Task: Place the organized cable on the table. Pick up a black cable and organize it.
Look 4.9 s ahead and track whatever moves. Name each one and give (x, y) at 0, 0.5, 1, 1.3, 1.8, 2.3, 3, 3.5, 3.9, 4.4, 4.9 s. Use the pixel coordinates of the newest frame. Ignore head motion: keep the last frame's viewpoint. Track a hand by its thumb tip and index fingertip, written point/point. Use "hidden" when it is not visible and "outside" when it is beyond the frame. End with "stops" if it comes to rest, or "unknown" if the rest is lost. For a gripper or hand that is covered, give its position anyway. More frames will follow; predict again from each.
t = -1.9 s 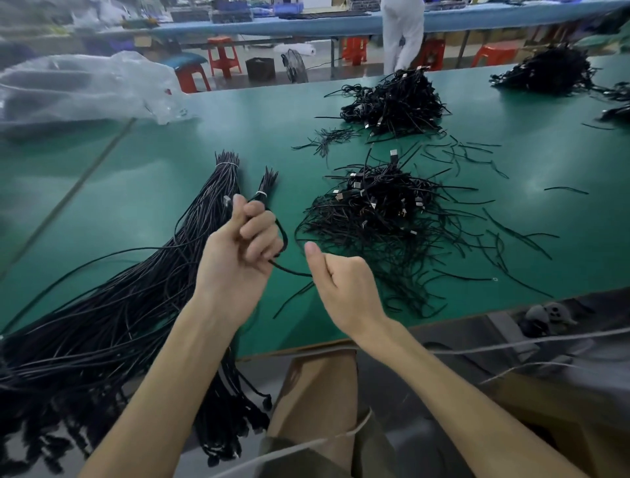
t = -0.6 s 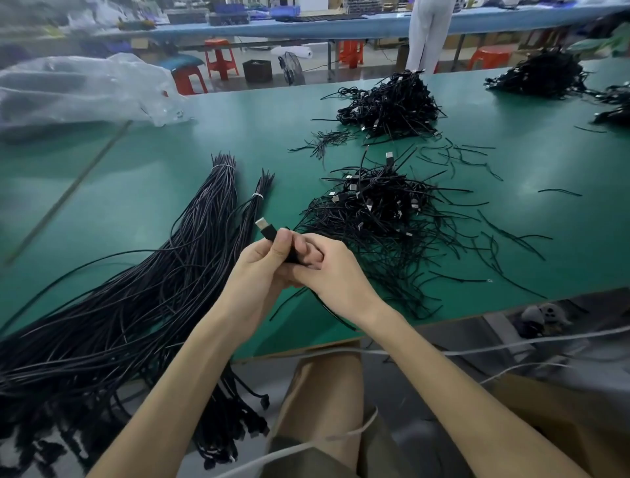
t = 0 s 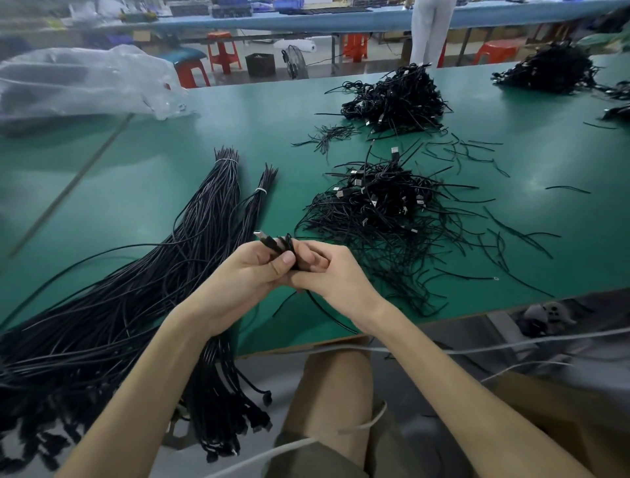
black USB cable: (288, 248) (302, 254) (303, 257) (302, 263) (301, 274) (307, 269) (273, 235) (274, 239) (287, 241) (287, 248) (282, 246)
black twist tie: hidden hidden hidden hidden hidden hidden hidden (318, 263) (282, 250) hidden hidden
left hand: (297, 253)/(313, 260) (298, 269)/(301, 263) (302, 265)/(302, 260) (306, 272)/(291, 251) (309, 275)/(299, 288) (299, 261)/(294, 281) (265, 237)/(264, 266) (266, 239)/(265, 269) (276, 242)/(284, 275) (277, 242)/(276, 278) (268, 241)/(264, 271)
right hand: (292, 281)/(284, 257) (286, 287)/(302, 270) (291, 282)/(302, 272) (309, 278)/(300, 280) (321, 279)/(310, 283) (334, 279)/(310, 256) (301, 284)/(305, 269) (317, 250)/(325, 255) (277, 247)/(305, 245) (274, 255)/(301, 260) (293, 256)/(306, 260)

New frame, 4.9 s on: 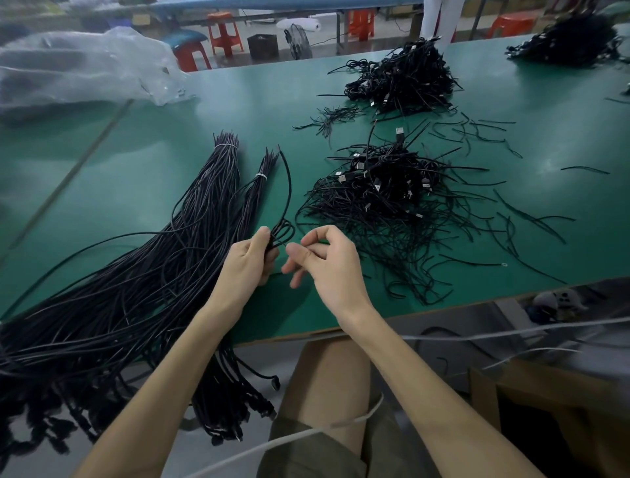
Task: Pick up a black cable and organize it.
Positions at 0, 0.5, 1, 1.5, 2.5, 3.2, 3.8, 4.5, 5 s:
black USB cable: (281, 233) (287, 241) (284, 247) (275, 244) (305, 236) (312, 221) (307, 231) (291, 270) (382, 200)
black twist tie: hidden hidden hidden hidden hidden (310, 236) (316, 235) (306, 257) hidden
left hand: (267, 227)/(263, 258) (272, 231)/(271, 269) (272, 236)/(269, 267) (265, 241)/(268, 269) (295, 228)/(303, 223) (295, 223)/(311, 215) (300, 237)/(315, 229) (306, 244)/(288, 277) (242, 253)/(219, 241)
right hand: (291, 243)/(306, 246) (280, 250)/(299, 239) (267, 260)/(275, 257) (277, 259)/(287, 265) (315, 239)/(318, 245) (322, 236)/(326, 246) (321, 237)/(330, 252) (325, 250)/(326, 264) (377, 190)/(398, 183)

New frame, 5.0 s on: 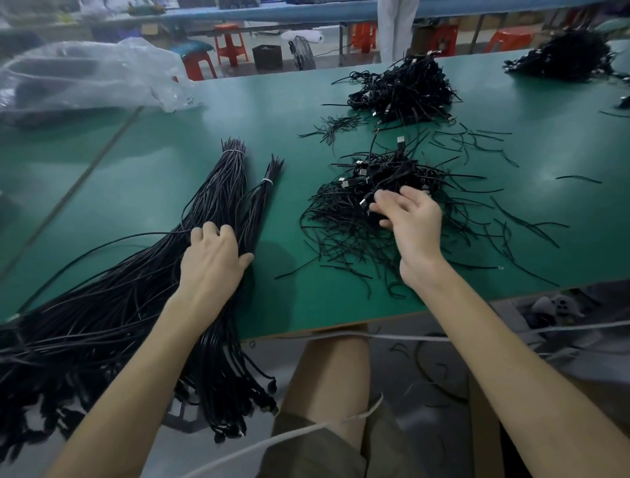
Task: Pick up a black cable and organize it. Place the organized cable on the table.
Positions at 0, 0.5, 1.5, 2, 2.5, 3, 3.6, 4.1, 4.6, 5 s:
black USB cable: hidden hidden (338, 213) (329, 245) (273, 273) (301, 222) (278, 245) (318, 241) (284, 243) (297, 236)
left hand: (249, 254)/(227, 242) (243, 231)/(237, 239) (257, 263)/(263, 251) (293, 252)/(296, 273) (326, 214)/(333, 237) (276, 215)/(294, 220) (230, 183)/(246, 194) (328, 258)/(345, 268) (248, 177)/(256, 210) (313, 234)/(333, 240)
right hand: (380, 195)/(399, 189) (318, 253)/(319, 235) (386, 186)/(371, 181) (424, 197)/(405, 201) (376, 212)/(397, 140) (364, 233)/(350, 242) (343, 279)/(328, 284) (319, 203)/(351, 252) (317, 236)/(347, 279) (319, 211)/(304, 257)

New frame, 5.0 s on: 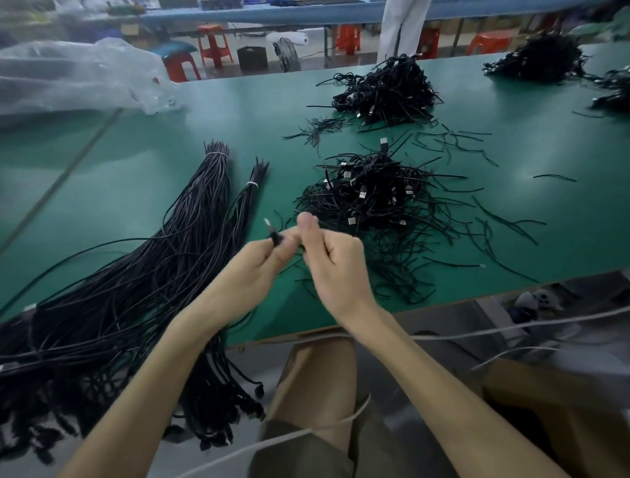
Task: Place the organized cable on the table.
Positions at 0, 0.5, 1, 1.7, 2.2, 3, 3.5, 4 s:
black USB cable: (281, 240) (270, 277) (265, 248) (267, 254) (274, 251) (274, 257) (307, 239) (313, 234)
left hand: (297, 238)/(318, 243) (250, 200)/(247, 263) (258, 216)/(300, 225) (262, 211)/(271, 246) (290, 256)/(303, 272) (295, 266)/(321, 271) (312, 229)/(320, 237) (315, 225)/(334, 229)
right hand: (302, 214)/(288, 261) (324, 215)/(341, 268) (292, 248)/(301, 291) (269, 282)/(267, 246) (283, 287)/(275, 262) (277, 281)/(282, 255) (299, 249)/(300, 237) (311, 243)/(310, 230)

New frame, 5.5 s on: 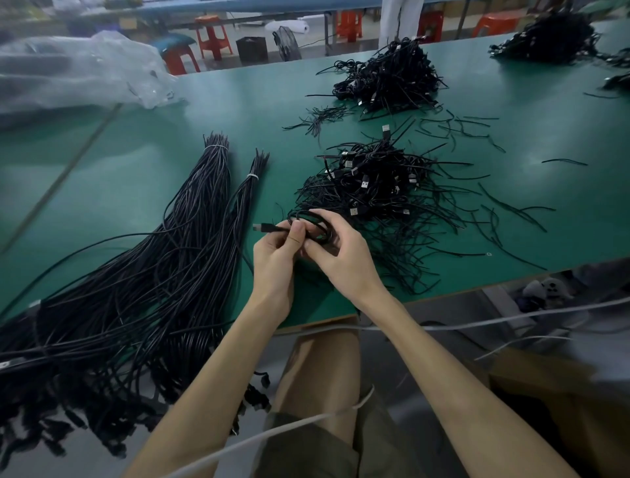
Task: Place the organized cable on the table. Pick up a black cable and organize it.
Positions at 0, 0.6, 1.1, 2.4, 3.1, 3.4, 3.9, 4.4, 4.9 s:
black USB cable: (313, 226) (313, 229) (312, 224) (298, 237) (284, 263) (308, 239) (262, 208) (269, 213) (276, 214)
left hand: (301, 225)/(317, 232) (300, 226)/(313, 236) (310, 229)/(309, 214) (290, 221)/(294, 229) (294, 250)/(281, 268) (303, 233)/(283, 257) (252, 207)/(257, 234) (259, 210)/(263, 240) (267, 209)/(268, 241)
right hand: (305, 239)/(311, 210) (304, 236)/(308, 214) (312, 236)/(313, 221) (307, 252)/(306, 224) (310, 262)/(307, 260) (316, 245)/(312, 229) (311, 268)/(316, 270) (326, 241)/(327, 247) (323, 230)/(323, 230)

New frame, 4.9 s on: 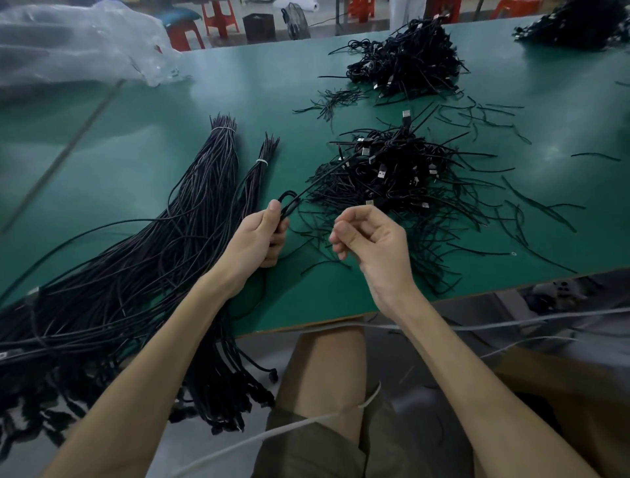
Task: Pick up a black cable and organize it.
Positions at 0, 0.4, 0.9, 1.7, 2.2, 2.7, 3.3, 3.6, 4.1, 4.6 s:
black USB cable: (286, 204) (296, 209) (298, 214) (297, 217) (295, 223) (289, 226) (292, 232) (288, 227) (286, 228) (296, 227)
black twist tie: (336, 235) (302, 235) (300, 235) hidden hidden hidden hidden hidden (282, 240) (303, 233)
left hand: (277, 198)/(278, 232) (284, 204)/(284, 236) (286, 203)/(289, 240) (286, 208)/(280, 240) (288, 211)/(288, 242) (278, 205)/(273, 243) (281, 207)/(273, 249) (279, 211)/(270, 243) (280, 210)/(268, 243) (288, 215)/(301, 205)
right hand: (338, 224)/(337, 223) (308, 226)/(312, 226) (306, 230)/(310, 229) (299, 221)/(310, 214) (284, 233)/(284, 203) (276, 236)/(286, 224) (286, 242)/(293, 240) (283, 239)/(290, 235) (288, 241)/(293, 249) (312, 228)/(321, 240)

